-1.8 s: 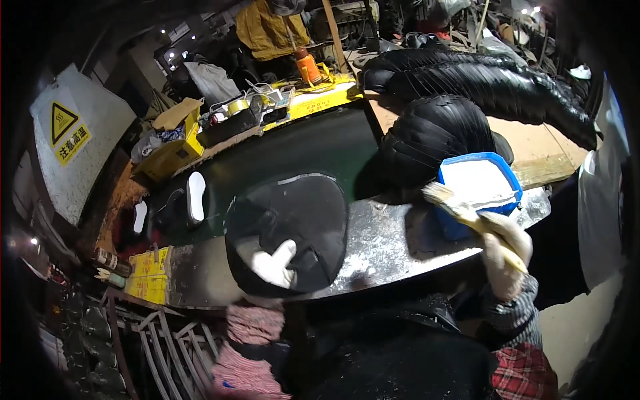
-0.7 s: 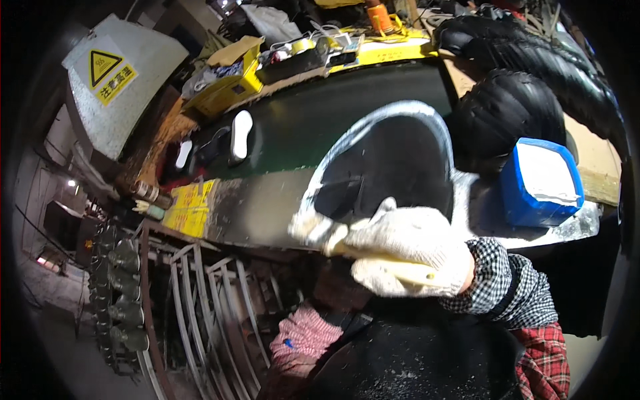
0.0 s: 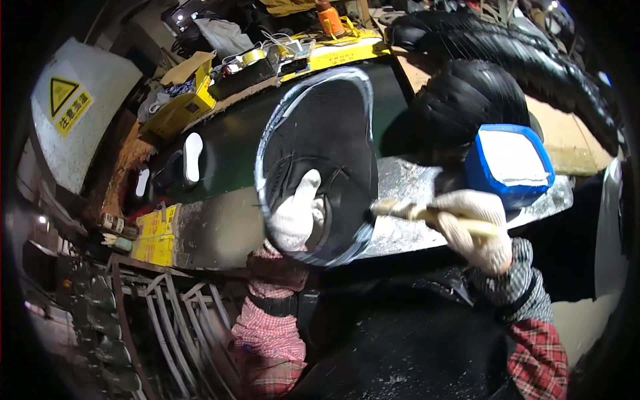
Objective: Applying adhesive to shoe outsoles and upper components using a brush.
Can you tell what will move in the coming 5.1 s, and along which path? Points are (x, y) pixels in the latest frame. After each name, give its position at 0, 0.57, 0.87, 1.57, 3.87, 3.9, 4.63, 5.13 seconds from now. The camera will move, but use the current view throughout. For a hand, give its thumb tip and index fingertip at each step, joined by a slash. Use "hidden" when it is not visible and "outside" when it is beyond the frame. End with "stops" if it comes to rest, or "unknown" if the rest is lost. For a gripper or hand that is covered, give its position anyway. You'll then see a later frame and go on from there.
wooden-handled glue brush: (432, 216) (467, 146) (450, 289) (443, 208) (548, 179) (550, 185) (383, 270) (374, 266)
black shoe upper: (318, 168) (322, 199) (325, 204) (257, 175) (181, 165) stops
green shoe last with white sole: hidden hidden hidden hidden (327, 249) (325, 255) (336, 271) (334, 249)
left hand: (312, 173)/(330, 173) (335, 225)/(333, 213) (336, 239)/(323, 221) (255, 189)/(267, 183) (324, 282)/(363, 258) (321, 282)/(362, 261) (295, 299)/(335, 288) (295, 281)/(334, 264)
right hand: (437, 221)/(431, 209) (469, 169)/(466, 150) (456, 289)/(444, 281) (443, 221)/(446, 202) (547, 173)/(545, 172) (554, 179)/(551, 178) (386, 261)/(380, 249) (361, 283)/(359, 279)

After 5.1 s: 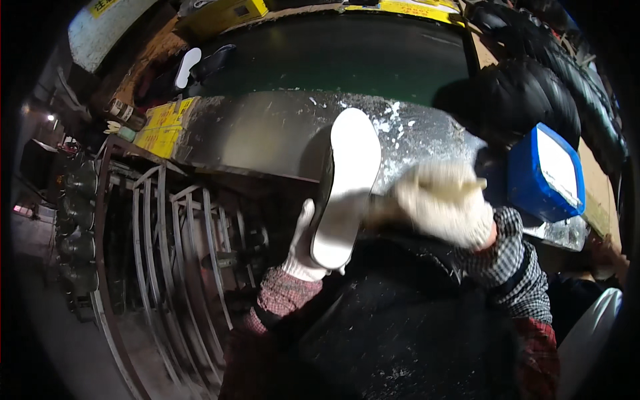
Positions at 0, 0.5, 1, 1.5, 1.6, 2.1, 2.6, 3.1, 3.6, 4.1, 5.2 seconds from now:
wooden-handled glue brush: (415, 200) (386, 245) (397, 197) (595, 110) (601, 118) (571, 98) (587, 180) (579, 217) (452, 88) (410, 117) (499, 156)
green shoe last with white sole: (346, 188) (342, 193) (324, 195) (263, 41) stops
black shoe upper: hidden hidden hidden hidden hidden (459, 90) (370, 126) (327, 102) (335, 145) (389, 111) (364, 82)
left hand: (305, 200)/(351, 195) (298, 203)/(343, 199) (273, 203)/(333, 218) (342, 68)/(362, 83) (419, 72)/(437, 97) (440, 64)/(441, 64) (341, 165)/(343, 148) (325, 128)/(322, 123) (340, 159)/(351, 159) (377, 150)/(383, 142) (363, 91)/(374, 98)
right hand: (396, 214)/(392, 210) (411, 249)/(399, 231) (404, 209)/(397, 208) (582, 128)/(583, 115) (584, 120)/(587, 112) (560, 99)/(562, 94) (592, 177)/(588, 172) (580, 212)/(582, 207) (470, 117)/(464, 99) (416, 130)/(407, 97) (504, 177)/(497, 163)

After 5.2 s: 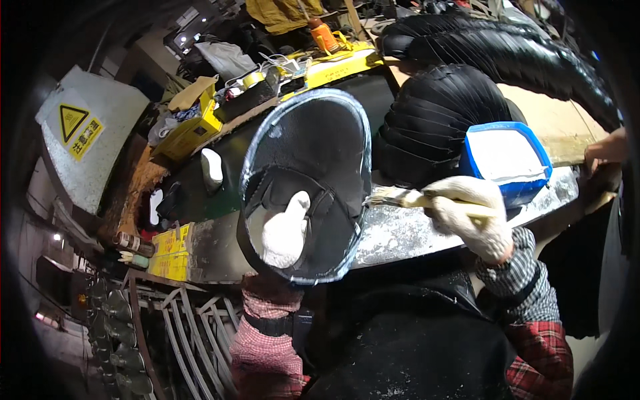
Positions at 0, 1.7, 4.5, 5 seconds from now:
wooden-handled glue brush: (425, 201) (393, 207) (353, 207) (339, 250)
black shoe upper: (305, 185) (196, 180) stops
left hand: (307, 194)/(319, 193) (255, 191)/(258, 187) (308, 296)/(354, 293) (308, 296)/(350, 290)
right hand: (434, 217)/(427, 206) (399, 220)/(400, 200) (354, 213)/(351, 207) (336, 259)/(329, 247)

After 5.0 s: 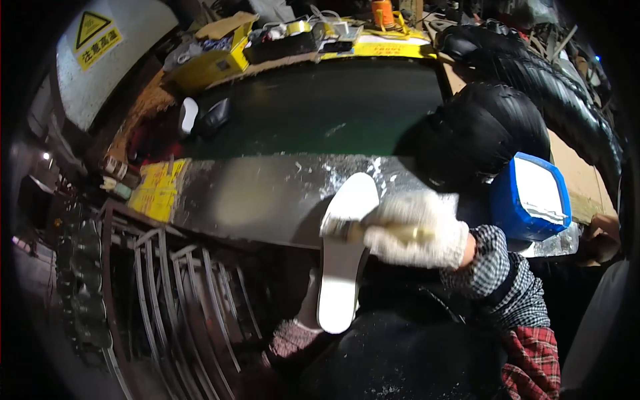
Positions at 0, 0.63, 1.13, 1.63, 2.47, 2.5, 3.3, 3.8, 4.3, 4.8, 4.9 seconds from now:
wooden-handled glue brush: (378, 233) (395, 305) (427, 192) (391, 237) (509, 244) (510, 247) (560, 211) (554, 250) (438, 175) (377, 236) (401, 208)
green shoe last with white sole: (345, 252) (345, 243) (347, 259) (328, 250) (225, 104) stops
black shoe upper: hidden hidden hidden hidden hidden hidden (355, 193) (322, 166) (317, 199) (373, 173) (377, 160)
left hand: (306, 270)/(353, 274) (315, 254)/(355, 252) (302, 270)/(353, 276) (288, 262)/(339, 278) (406, 128)/(417, 147) (407, 128)/(420, 148) (323, 241)/(329, 224) (315, 201)/(299, 215) (321, 214)/(331, 234) (365, 210)/(370, 205) (367, 208)/(372, 203)
right hand: (374, 243)/(366, 226) (422, 307)/(410, 290) (437, 195)/(431, 192) (396, 258)/(387, 242) (509, 265)/(515, 244) (511, 267)/(517, 246) (561, 204)/(561, 201) (561, 254)/(558, 251) (451, 181)/(440, 169) (386, 262)/(356, 230) (388, 248)/(365, 216)

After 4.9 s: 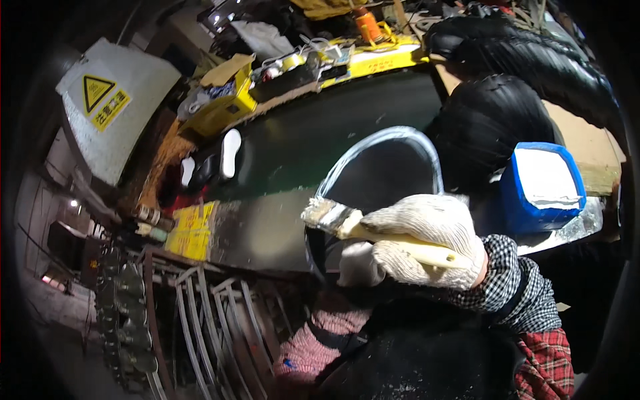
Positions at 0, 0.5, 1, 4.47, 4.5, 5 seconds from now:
wooden-handled glue brush: (380, 235) (450, 275) (467, 254) (360, 270) (364, 271) (581, 188)
black shoe upper: (375, 185) (374, 198) (344, 186) (218, 171) stops
green shoe last with white sole: hidden hidden hidden (291, 351) (291, 345) (343, 254)
left hand: (371, 231)/(377, 226) (361, 195)/(368, 189) (335, 193)/(352, 197) (288, 352)/(299, 345) (287, 351)/(300, 342) (310, 297)/(352, 266)
right hand: (369, 273)/(350, 246) (463, 284)/(459, 263) (469, 256)/(465, 238) (365, 283)/(368, 265) (366, 286)/(367, 267) (589, 181)/(584, 178)

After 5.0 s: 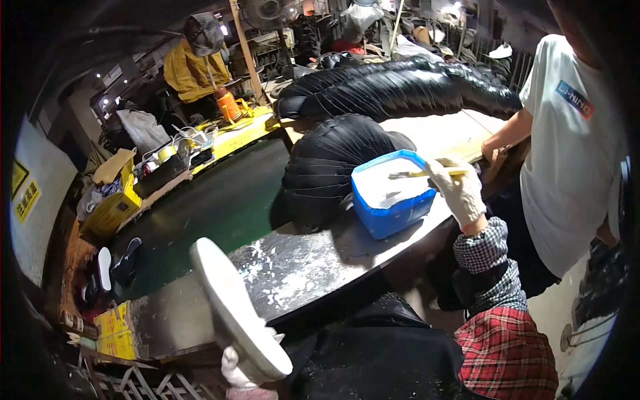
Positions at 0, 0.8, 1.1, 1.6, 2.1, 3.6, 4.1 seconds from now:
wooden-handled glue brush: (427, 174) (276, 256) (281, 258) (299, 333) (308, 332) (324, 270) (391, 240)
green shoe last with white sole: (238, 310) (272, 329) (273, 325) (271, 312) (277, 321) (154, 273) (154, 273)
left hand: (226, 352)/(251, 319) (252, 355)/(291, 340) (251, 355)/(289, 338) (246, 337)/(275, 319) (247, 343)/(279, 326) (148, 305)/(160, 299) (286, 199)/(289, 207)
right hand: (431, 165)/(428, 165) (275, 261)/(272, 259) (281, 253)/(276, 255) (302, 342)/(295, 331) (328, 326)/(315, 322) (333, 280)/(325, 266) (408, 249)/(399, 236)

